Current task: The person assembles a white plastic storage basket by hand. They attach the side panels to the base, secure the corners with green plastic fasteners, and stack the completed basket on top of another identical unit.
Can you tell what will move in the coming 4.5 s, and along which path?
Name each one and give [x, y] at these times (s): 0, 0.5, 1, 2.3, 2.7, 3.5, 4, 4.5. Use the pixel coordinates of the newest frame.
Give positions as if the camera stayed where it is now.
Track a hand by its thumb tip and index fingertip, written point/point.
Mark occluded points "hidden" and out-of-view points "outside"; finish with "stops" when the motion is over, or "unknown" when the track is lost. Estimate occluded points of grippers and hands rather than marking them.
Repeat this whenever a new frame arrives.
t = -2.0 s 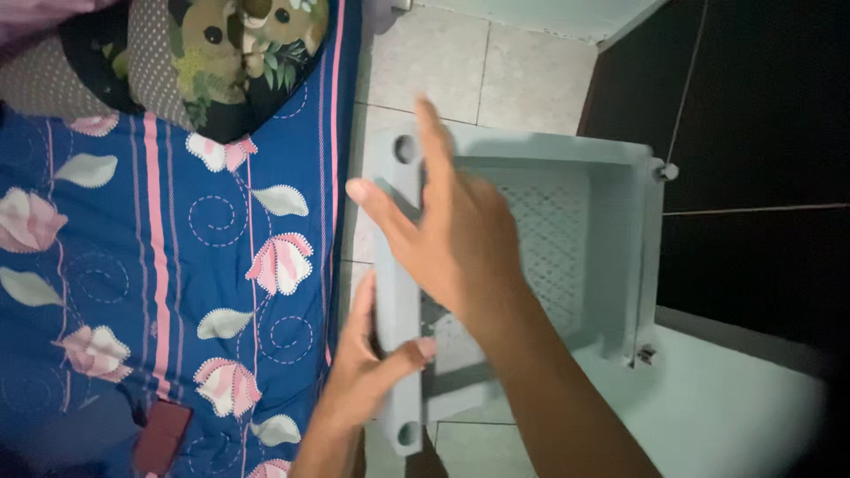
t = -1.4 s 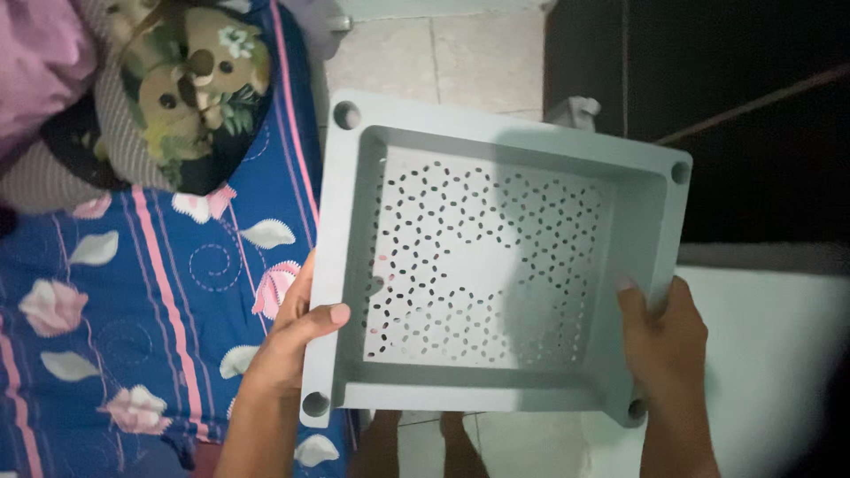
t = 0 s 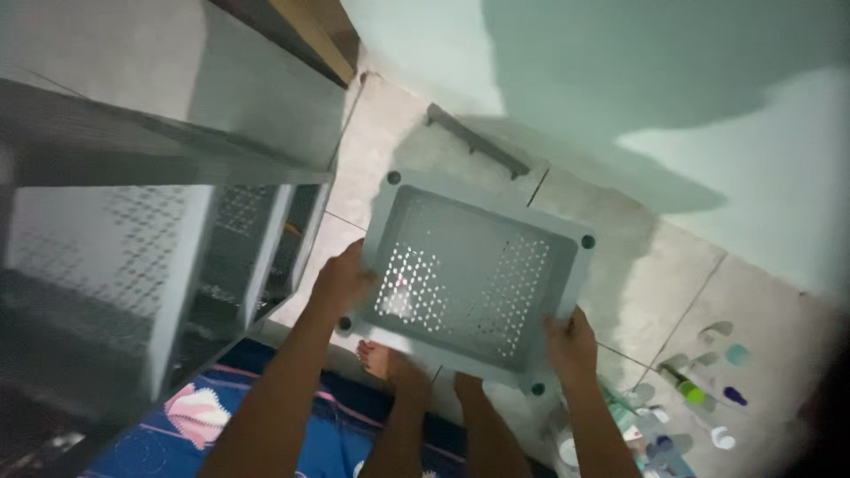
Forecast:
gray perforated plastic tray: [465, 280] [478, 252] [470, 239] [441, 269] stops
gray lattice side panel: [80, 139] [80, 139] [80, 139] [80, 139] [80, 139] [80, 139] [80, 139] [210, 144]
left hand: [374, 274]/[368, 239] [404, 234]/[397, 202] [396, 225]/[386, 197] [253, 385]/[226, 348] outside outside outside outside
right hand: [551, 316]/[561, 303] [540, 300]/[550, 295] [528, 289]/[542, 282] [390, 321]/[411, 282] [169, 434]/[209, 368] outside outside outside

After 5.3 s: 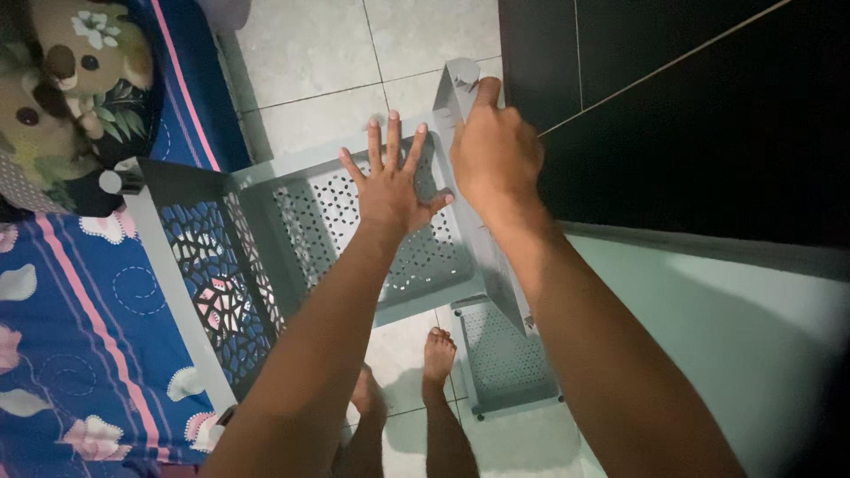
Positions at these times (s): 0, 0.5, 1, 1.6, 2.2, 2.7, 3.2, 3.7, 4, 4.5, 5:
gray lattice side panel: [478, 219] [480, 221] [480, 191] [491, 193] [499, 206] [562, 259] [551, 429] [556, 373] [548, 354] [548, 344] [554, 346]
left hand: [451, 204]/[421, 127] [448, 208]/[421, 125] [451, 251]/[430, 188] [457, 302]/[464, 274] [446, 314]/[462, 284] [464, 321]/[462, 287] [507, 384]/[508, 369] [512, 373]/[510, 369] [505, 349]/[504, 344] [510, 348]/[508, 338] [509, 339]/[504, 340]
right hand: [460, 124]/[490, 87] [468, 130]/[497, 97] [479, 203]/[516, 152] [510, 311]/[544, 271] [536, 317]/[561, 279] [576, 409]/[601, 377] outside [611, 442]/[612, 433] [580, 424]/[584, 415] [578, 409]/[588, 401] [578, 402]/[578, 398]

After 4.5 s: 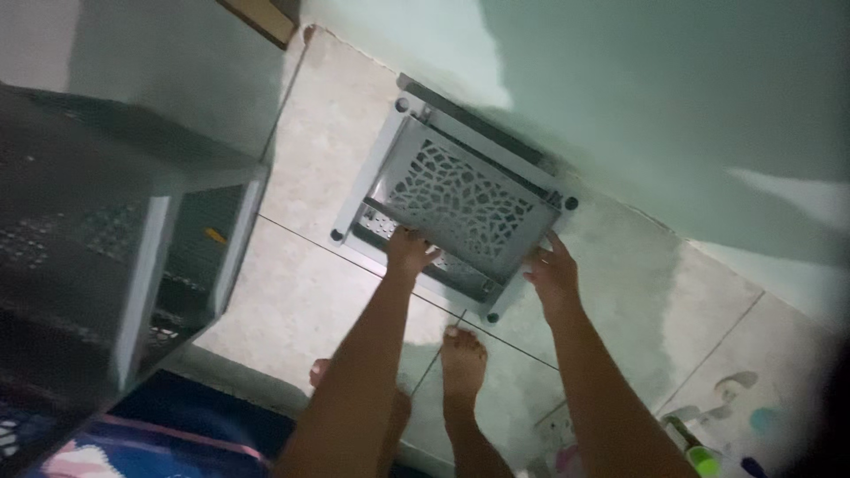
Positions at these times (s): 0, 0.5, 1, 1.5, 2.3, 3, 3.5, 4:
gray lattice side panel: [458, 199] [469, 196] [448, 230] stops
left hand: [425, 233]/[424, 222] [427, 222]/[430, 224] [378, 288]/[387, 267] outside/[260, 422] outside outside outside outside
right hand: [528, 256]/[550, 234] [517, 250]/[528, 240] [472, 275]/[477, 257] [326, 421]/[338, 372] outside outside outside outside

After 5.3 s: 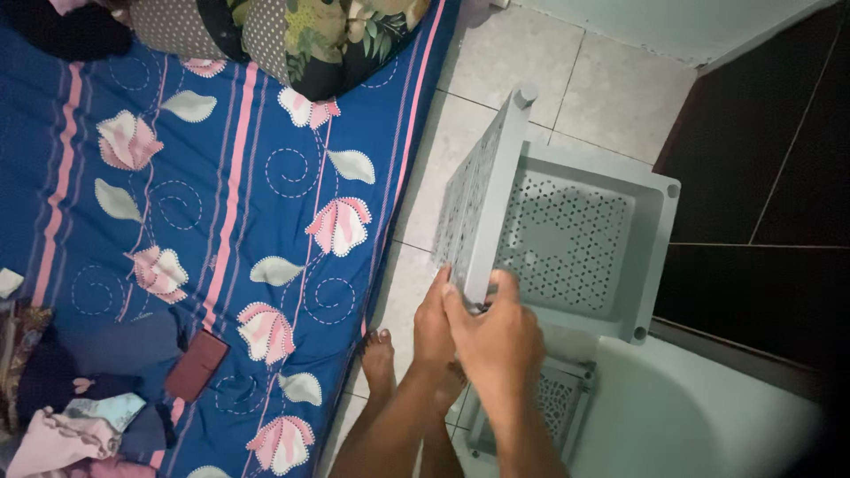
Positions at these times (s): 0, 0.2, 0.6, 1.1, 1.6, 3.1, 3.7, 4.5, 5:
gray lattice side panel: [483, 197] [486, 211] [476, 227] [469, 238] [470, 241] [500, 223] [506, 223] [571, 188] [592, 296]
left hand: [462, 307]/[447, 269] [455, 321]/[447, 267] [441, 239]/[454, 216] [474, 136]/[486, 139] [473, 136]/[491, 142] [528, 177]/[500, 109] [520, 190]/[502, 122] [561, 154]/[549, 83] [570, 263]/[583, 219]
right hand: [447, 292]/[486, 282] [462, 247]/[511, 232] [478, 162]/[529, 142] [484, 145]/[513, 134] [488, 150]/[513, 135] [517, 163]/[527, 135] [519, 178]/[516, 151] [509, 180]/[522, 167] [623, 283]/[643, 254]

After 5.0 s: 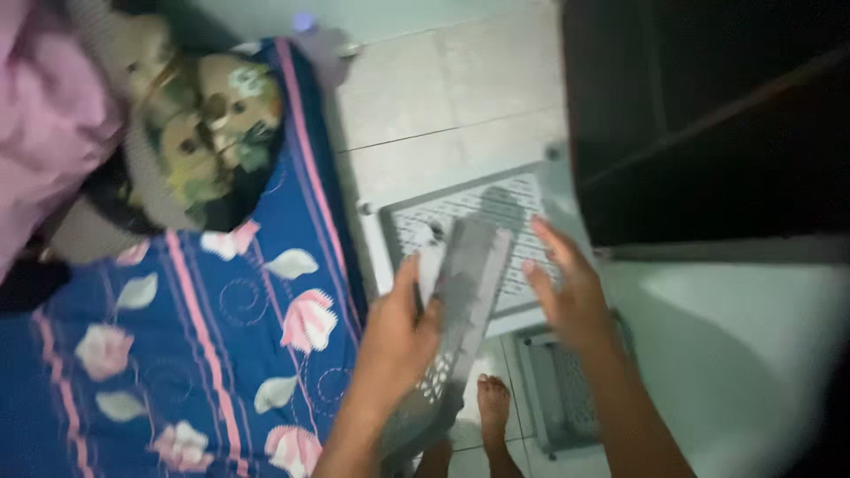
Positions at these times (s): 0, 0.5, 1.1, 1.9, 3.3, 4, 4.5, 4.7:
gray lattice side panel: [445, 332] [573, 460] [636, 430] [605, 407] [569, 393] stops
left hand: [438, 298]/[432, 252] [627, 462]/[641, 423] [653, 405]/[627, 363] [610, 367]/[586, 354] [438, 376]/[432, 354] [375, 365]/[398, 353] [336, 360]/[365, 363] [351, 346]/[376, 330]
right hand: [534, 268]/[541, 230] [656, 473]/[662, 457] outside [624, 474]/[622, 468] [594, 406]/[587, 389] [440, 339]/[436, 321] [347, 332]/[361, 305] [329, 348]/[352, 320]

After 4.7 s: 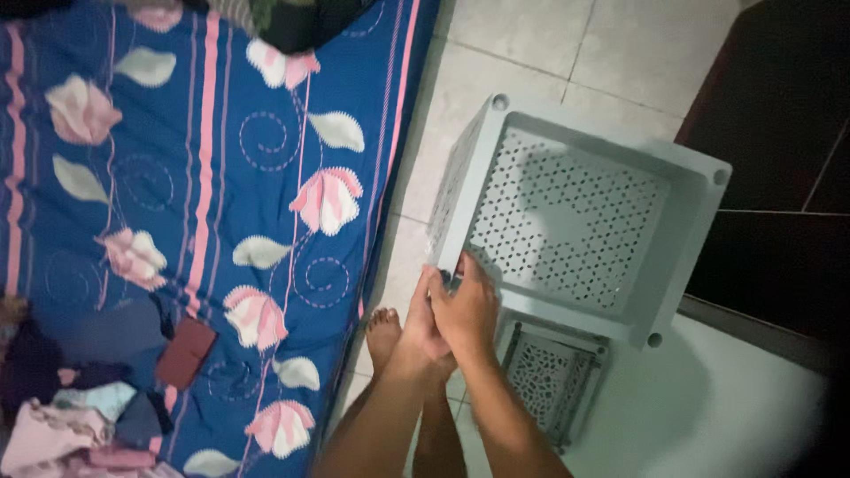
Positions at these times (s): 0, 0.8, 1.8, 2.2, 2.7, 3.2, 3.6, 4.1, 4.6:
gray perforated plastic tray: [574, 222] [566, 214] [567, 218] [566, 218] [558, 223] [556, 215] [550, 217] [552, 219] [572, 234]
left hand: [426, 270]/[459, 269] [434, 264]/[453, 261] [437, 279]/[461, 275] [428, 198]/[423, 196] [453, 105]/[485, 116] [476, 97]/[489, 119] [480, 102]/[491, 128] [479, 99]/[491, 125] [494, 118]/[496, 110]
right hand: [432, 272]/[457, 254] [429, 265]/[462, 263] [430, 278]/[465, 276] [453, 196]/[511, 172] [458, 146]/[509, 105] [459, 138]/[495, 115] [456, 144]/[493, 118] [455, 133]/[491, 117] [526, 197]/[569, 172]

